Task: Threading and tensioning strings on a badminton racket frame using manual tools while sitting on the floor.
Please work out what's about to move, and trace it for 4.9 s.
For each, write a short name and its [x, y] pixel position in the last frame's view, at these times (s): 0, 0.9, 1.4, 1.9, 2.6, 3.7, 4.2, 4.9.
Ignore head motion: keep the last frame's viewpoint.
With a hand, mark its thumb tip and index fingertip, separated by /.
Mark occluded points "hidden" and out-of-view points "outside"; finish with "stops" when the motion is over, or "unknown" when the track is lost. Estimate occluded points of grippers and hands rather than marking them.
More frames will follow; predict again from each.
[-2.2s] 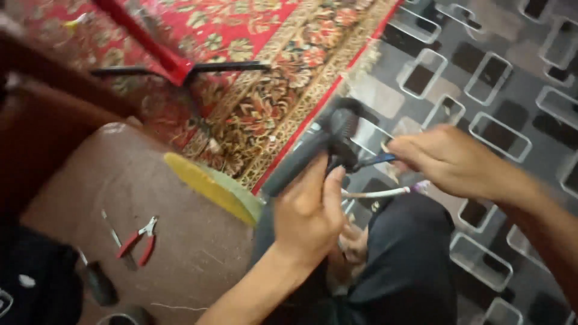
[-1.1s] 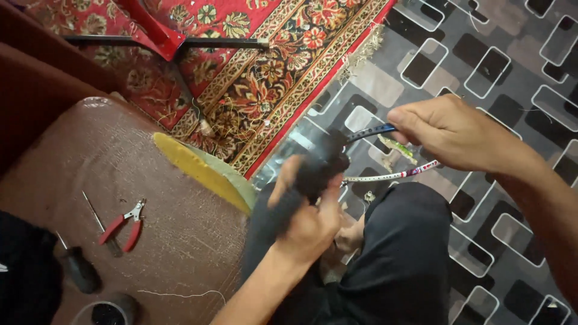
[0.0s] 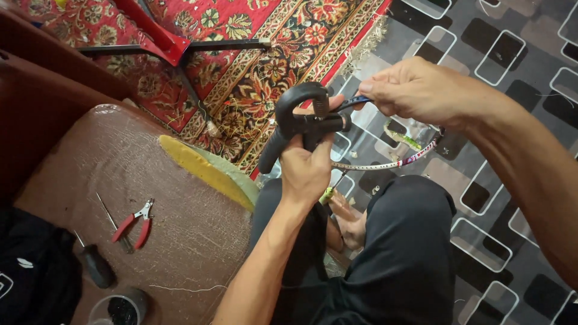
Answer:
badminton racket frame with yellow-green grip: [345, 167] [344, 155] hidden hidden [335, 199] [336, 202] [327, 195] [327, 168]
black hand-grip style tool: [303, 122] [215, 230] [213, 259] stops
red-handled cutting pliers: [137, 222] [137, 222] [137, 222] [142, 217] [300, 192] [304, 199] [208, 191] [178, 226]
left hand: [336, 126]/[337, 102] [235, 233]/[231, 229] [235, 281]/[212, 285] [155, 229]/[138, 226] [300, 204]/[287, 190] [306, 206]/[301, 205] [211, 203]/[201, 200] [143, 234]/[124, 237]
right hand: [356, 86]/[387, 108] [352, 54]/[366, 59] unknown

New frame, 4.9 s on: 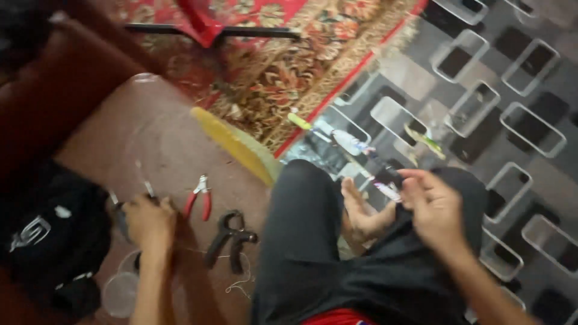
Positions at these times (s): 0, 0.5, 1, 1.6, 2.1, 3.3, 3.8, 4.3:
badminton racket frame with yellow-green grip: [348, 152] [347, 167] [369, 178] [398, 202] [391, 201] [372, 211] [361, 229] [366, 209]
black-handled awl: [120, 215] [121, 212] [273, 184] [538, 268] [540, 263] [536, 253] [485, 249] [469, 223]
left hand: [167, 200]/[149, 201] [124, 216]/[107, 221] [275, 194]/[271, 189] [533, 280]/[545, 260] [533, 269]/[542, 254] [530, 256]/[522, 234] [491, 239]/[497, 258] [475, 226]/[458, 232]
right hand: [413, 177]/[404, 173] [401, 213]/[394, 208] [535, 241]/[507, 223] outside/[564, 260] outside/[552, 253] [539, 261]/[521, 254] [522, 243]/[505, 236] [476, 219]/[461, 225]

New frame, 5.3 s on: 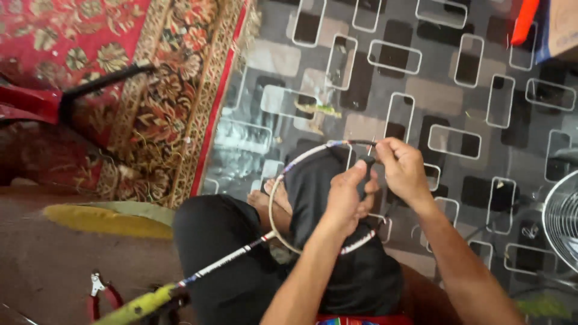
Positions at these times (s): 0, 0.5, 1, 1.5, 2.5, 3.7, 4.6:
badminton racket frame with yellow-green grip: [275, 233] [264, 236] [261, 229] [365, 103] [203, 155] [217, 191] [248, 191]
black-handled awl: [365, 176] [364, 185] [362, 185] [388, 214] [216, 263] [247, 297] [254, 300]
left hand: [366, 161]/[376, 178] [363, 178]/[373, 195] [361, 178]/[369, 196] [397, 224]/[381, 212] [220, 269]/[227, 265] [254, 306]/[236, 282] [249, 291]/[265, 293]
right hand: [382, 144]/[375, 147] [380, 159]/[373, 168] [378, 160]/[371, 171] [445, 114]/[434, 125] [267, 220]/[265, 214] [266, 258]/[265, 256] [271, 276]/[270, 285]

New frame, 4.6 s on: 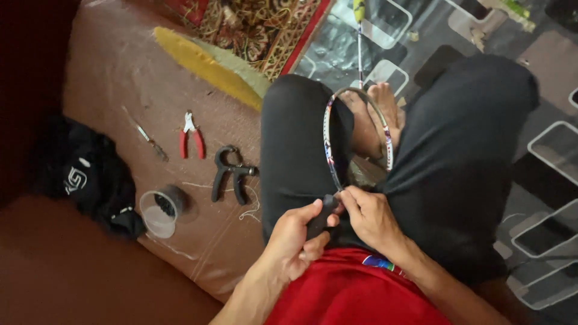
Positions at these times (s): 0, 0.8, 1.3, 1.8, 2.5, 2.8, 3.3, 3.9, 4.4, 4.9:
badminton racket frame with yellow-green grip: [360, 91] [371, 79] [369, 73] [370, 76] [370, 75] [370, 75] [366, 75] [365, 83] [367, 77] [369, 75]
black-handled awl: [323, 212] [340, 183] [338, 192] [347, 184] [340, 178] [344, 181] [321, 184] [327, 191] [330, 184] [331, 178]
left hand: [322, 202]/[336, 211] [345, 188]/[342, 196] [338, 183]/[349, 194] [338, 187]/[329, 180] [345, 180]/[330, 197] [341, 188]/[332, 190] [337, 187]/[322, 178] [330, 196]/[325, 182] [329, 184]/[337, 198] [332, 188]/[319, 184]
right hand: [345, 195]/[339, 201] [349, 189]/[354, 196] [353, 186]/[347, 185] [346, 186]/[344, 191] [349, 186]/[349, 188] [348, 186]/[349, 189] [345, 186]/[340, 188] [341, 187]/[341, 190] [340, 183]/[341, 187] [340, 177]/[340, 176]

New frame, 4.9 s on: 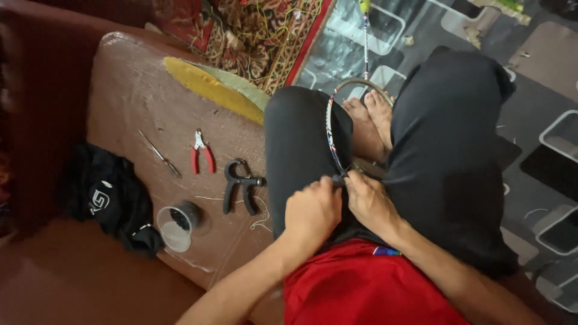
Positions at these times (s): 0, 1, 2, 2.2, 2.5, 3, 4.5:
badminton racket frame with yellow-green grip: [367, 81] [367, 84] [362, 85] [363, 86] [368, 85] [362, 78] [327, 45]
black-handled awl: [337, 181] [326, 185] [340, 187] [328, 185] [340, 186] [333, 183] [355, 162]
left hand: [338, 191]/[326, 189] [335, 192]/[329, 182] [347, 196]/[333, 186] [329, 186]/[328, 198] [339, 181]/[345, 199] [339, 188]/[335, 198] [367, 160]/[363, 169]
right hand: [346, 181]/[347, 180] [348, 183]/[346, 179] [351, 189]/[350, 179] [345, 184]/[344, 180] [350, 184]/[348, 183] [347, 180]/[350, 187] [429, 60]/[428, 56]

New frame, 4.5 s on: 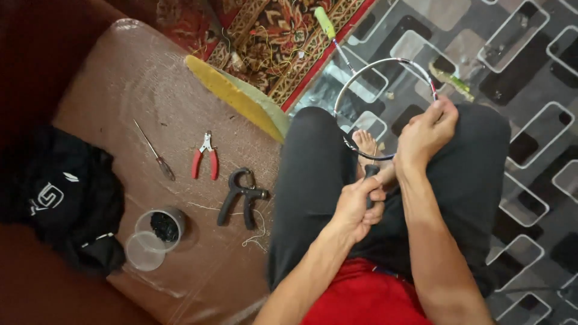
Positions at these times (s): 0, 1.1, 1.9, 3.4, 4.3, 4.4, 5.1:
badminton racket frame with yellow-green grip: [354, 76] [341, 76] [338, 72] [338, 79] [334, 94] [335, 88] [338, 81]
black-handled awl: [370, 179] hidden [148, 171] stops
left hand: [380, 178]/[376, 186] [380, 219]/[373, 208] [211, 131]/[208, 133] [299, 159]/[286, 147] [197, 207]/[192, 202] [164, 224]/[160, 219] [158, 231]/[157, 225]
right hand: [440, 101]/[437, 98] [437, 101]/[436, 101] [412, 132]/[410, 131] [369, 166]/[366, 153] [367, 167]/[369, 156] [364, 169]/[368, 158] [362, 170]/[360, 158]

